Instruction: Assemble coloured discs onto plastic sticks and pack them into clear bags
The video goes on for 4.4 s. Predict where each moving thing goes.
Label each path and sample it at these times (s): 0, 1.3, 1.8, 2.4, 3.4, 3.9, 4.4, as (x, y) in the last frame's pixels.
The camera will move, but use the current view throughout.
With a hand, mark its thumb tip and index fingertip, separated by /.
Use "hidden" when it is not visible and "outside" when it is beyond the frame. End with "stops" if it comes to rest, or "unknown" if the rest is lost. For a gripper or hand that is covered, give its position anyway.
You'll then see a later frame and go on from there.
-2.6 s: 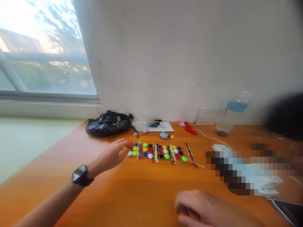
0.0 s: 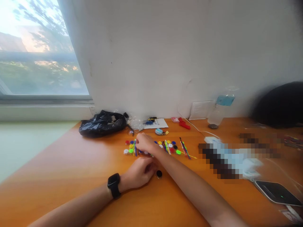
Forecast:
black disc: (159, 174) (158, 174) (156, 170) (151, 162) (152, 166) stops
black plastic stick: hidden (134, 144) (160, 147) (155, 160) (154, 166) (154, 166) (152, 168)
left hand: (155, 169)/(160, 170) (158, 180)/(162, 177) (160, 176)/(156, 169) (155, 171)/(153, 161) (155, 169)/(156, 166) (155, 167)/(156, 167) (153, 168)/(154, 163)
right hand: (139, 145)/(137, 145) (133, 145)/(133, 141) (159, 147)/(162, 150) (156, 166)/(156, 160) (156, 167)/(157, 171) (157, 165)/(157, 167) (157, 163)/(156, 163)

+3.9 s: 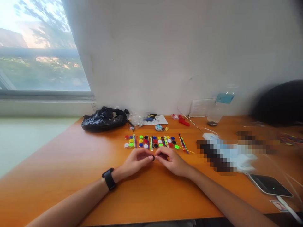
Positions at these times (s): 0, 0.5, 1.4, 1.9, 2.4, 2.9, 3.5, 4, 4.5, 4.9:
black disc: (153, 158) (153, 157) (151, 152) (150, 150) (144, 145) (147, 146) (150, 152) stops
black plastic stick: (154, 158) (152, 159) (151, 154) (151, 153) (144, 145) (147, 148) (150, 152) stops
left hand: (154, 157)/(155, 158) (152, 158)/(153, 155) (151, 153)/(151, 150) (150, 150)/(150, 150) (143, 145)/(145, 144) (146, 146)/(146, 149) (150, 151)/(151, 152) stops
right hand: (157, 157)/(156, 158) (157, 155)/(155, 155) (162, 150)/(167, 165) (158, 154)/(162, 161) (159, 151)/(163, 160) (159, 151)/(163, 160) (160, 150)/(156, 144) (166, 142)/(169, 160) (163, 148)/(155, 153) (163, 148)/(155, 153)

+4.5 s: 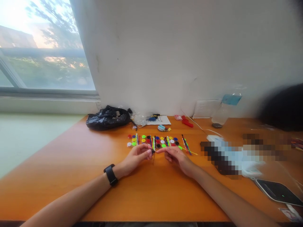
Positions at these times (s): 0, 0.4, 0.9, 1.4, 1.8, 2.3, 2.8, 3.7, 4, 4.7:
black disc: (153, 151) (153, 151) (154, 152) (155, 154) (156, 161) stops
black plastic stick: (154, 153) (154, 152) (155, 154) (153, 152) (155, 160) stops
left hand: (152, 151)/(152, 150) (153, 152)/(153, 150) (153, 153)/(153, 151) (156, 161)/(153, 155) (156, 159)/(154, 155) (149, 150)/(149, 150) (128, 135)/(131, 132) (141, 142)/(141, 141) (141, 143)/(141, 145) (139, 139)/(140, 141)
right hand: (166, 148)/(158, 153) (166, 149)/(157, 153) (166, 149)/(157, 154) (158, 156)/(161, 159) (158, 157)/(160, 161) (159, 163)/(158, 164) (159, 161)/(160, 165) stops

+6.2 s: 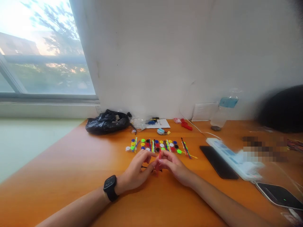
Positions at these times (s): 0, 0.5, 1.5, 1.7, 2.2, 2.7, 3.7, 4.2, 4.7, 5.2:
red disc: hidden hidden (151, 154) (151, 155) (152, 160) (151, 160) (153, 160) (152, 158) (150, 154) (156, 163)
red plastic stick: (159, 159) (191, 139) (160, 152) (156, 156) (157, 160) (156, 160) (154, 159) (152, 158) (150, 154) (156, 163)
left hand: (154, 162)/(157, 160) (149, 159)/(154, 158) (154, 158)/(152, 153) (154, 159)/(153, 154) (155, 163)/(157, 160) (154, 162)/(154, 162) (152, 159)/(155, 159) (152, 157)/(152, 156) (151, 155)/(150, 154) (156, 163)/(155, 163)
right hand: (159, 159)/(161, 161) (190, 142)/(193, 144) (164, 154)/(160, 155) (160, 157)/(157, 158) (159, 162)/(156, 163) (159, 162)/(158, 165) (160, 158)/(159, 160) (167, 162)/(169, 175) (170, 158)/(170, 174) (171, 155)/(172, 171)

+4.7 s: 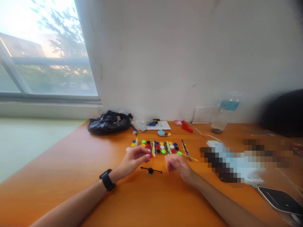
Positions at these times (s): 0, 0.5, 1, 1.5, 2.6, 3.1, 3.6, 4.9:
black disc: (151, 171) (151, 171) (151, 171) (151, 171) (151, 171) (151, 171) (151, 171) (146, 163)
black plastic stick: (151, 170) (151, 170) (151, 170) (151, 170) (151, 170) (151, 170) (151, 170) (147, 165)
red disc: (150, 154) (155, 164) (151, 155) (152, 158) (163, 156) (163, 156) (162, 156) (157, 164)
red plastic stick: (150, 155) (156, 164) (154, 157) (153, 160) (163, 156) (163, 156) (162, 156) (157, 164)
left hand: (151, 156)/(150, 156) (156, 164)/(154, 164) (151, 155)/(151, 156) (152, 158)/(153, 157) (156, 186)/(160, 159) (155, 194)/(162, 159) (156, 193)/(161, 163) (147, 164)/(147, 165)
right hand: (169, 159)/(170, 175) (171, 156)/(171, 172) (171, 155)/(171, 170) (164, 161)/(161, 156) (163, 159)/(164, 160) (163, 159)/(164, 160) (163, 160)/(163, 160) (157, 165)/(161, 168)

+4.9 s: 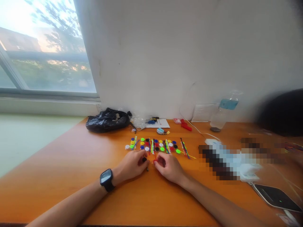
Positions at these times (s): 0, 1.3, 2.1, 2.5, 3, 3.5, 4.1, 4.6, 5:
red disc: (155, 161) (154, 164) (159, 163) (159, 161) (156, 168) (155, 163) (154, 163) stops
left hand: (146, 161)/(145, 162) (138, 142)/(136, 142) (137, 142)/(137, 142) (132, 138)/(131, 138) (133, 139)/(137, 138) (134, 141)/(136, 142) (130, 138)/(132, 138) (138, 145)/(135, 149) (138, 145)/(136, 149)
right hand: (155, 162)/(160, 165) (155, 168)/(159, 171) (157, 166)/(160, 164) (161, 164)/(162, 165) (156, 168)/(155, 169) (156, 166)/(155, 166) (154, 168)/(151, 167) (156, 164)/(158, 162) (153, 166)/(154, 164)

